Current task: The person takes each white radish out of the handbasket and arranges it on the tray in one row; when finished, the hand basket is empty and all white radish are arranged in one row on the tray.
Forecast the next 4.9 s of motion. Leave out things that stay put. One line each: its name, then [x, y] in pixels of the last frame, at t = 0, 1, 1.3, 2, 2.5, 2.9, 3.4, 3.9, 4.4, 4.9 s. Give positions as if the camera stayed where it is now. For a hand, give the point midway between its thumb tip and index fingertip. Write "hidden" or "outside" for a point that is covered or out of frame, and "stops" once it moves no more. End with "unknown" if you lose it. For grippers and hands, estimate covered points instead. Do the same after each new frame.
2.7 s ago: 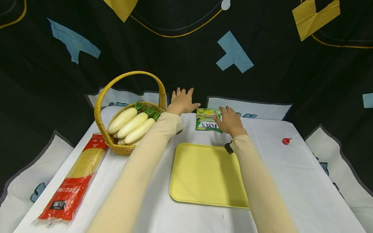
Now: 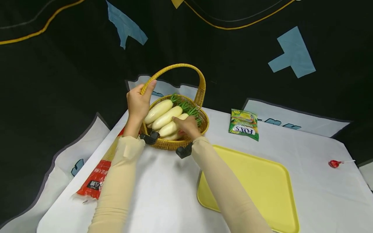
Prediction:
white radish with green top: [174, 126] [212, 130] [229, 157] [228, 178] [232, 182] [246, 183] stops
right hand: [178, 118] [206, 119] [218, 143] [210, 161] [210, 163] [216, 147] [199, 112] [176, 111] [167, 117] [168, 115]

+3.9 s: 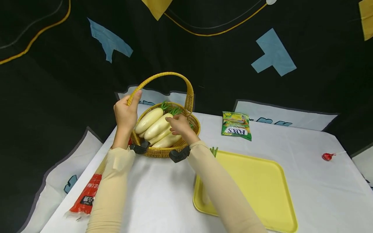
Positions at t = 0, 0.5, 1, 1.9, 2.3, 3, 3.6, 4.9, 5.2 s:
white radish with green top: [159, 126] [159, 126] [158, 126] [160, 126] [160, 126] [175, 124] [213, 140] [224, 183] [225, 184]
right hand: [166, 117] [158, 124] [159, 122] [161, 124] [160, 123] [174, 118] [211, 134] [219, 174] [221, 172]

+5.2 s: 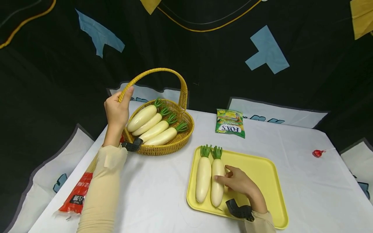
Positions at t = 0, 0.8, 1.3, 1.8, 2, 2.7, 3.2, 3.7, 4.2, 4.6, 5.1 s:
white radish with green top: [217, 182] [209, 171] stops
white radish with green top: [142, 118] [142, 118] [142, 118] [140, 118] [141, 118] [141, 119] [143, 119] [143, 120] [151, 121] [176, 119] [230, 148]
right hand: [215, 170] [181, 103] [155, 113] [139, 118] [140, 117] [143, 116] [143, 117] [141, 118] [150, 117] [175, 115] [228, 142]

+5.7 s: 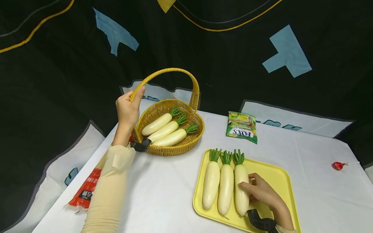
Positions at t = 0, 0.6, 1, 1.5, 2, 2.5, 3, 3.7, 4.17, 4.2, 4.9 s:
white radish with green top: [171, 138] [171, 138] [171, 138] [171, 138] [171, 138] [171, 138] [170, 139] [170, 138] [169, 138] [170, 138] [189, 131]
right hand: [238, 178] [237, 180] [240, 154] [202, 109] [181, 122] [177, 128] [180, 127] [183, 127] [182, 126] [182, 126] [195, 117]

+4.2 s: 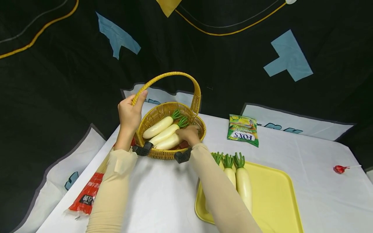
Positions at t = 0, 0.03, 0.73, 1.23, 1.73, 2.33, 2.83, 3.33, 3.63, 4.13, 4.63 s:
white radish with green top: [171, 141] [171, 141] [191, 135] [245, 151] [264, 180] [260, 195] [260, 200] stops
right hand: [184, 129] [184, 128] [197, 120] [242, 134] [261, 161] [253, 174] [251, 178] [255, 177] [261, 164] [232, 110] [181, 116]

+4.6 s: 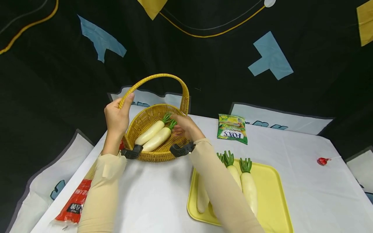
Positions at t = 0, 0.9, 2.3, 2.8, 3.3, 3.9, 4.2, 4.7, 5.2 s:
white radish with green top: [157, 140] [155, 140] [194, 138] [265, 155] [264, 189] [263, 197] stops
right hand: [171, 118] [156, 132] [192, 126] [259, 142] [257, 173] [257, 178] [258, 152] [208, 119] [162, 127]

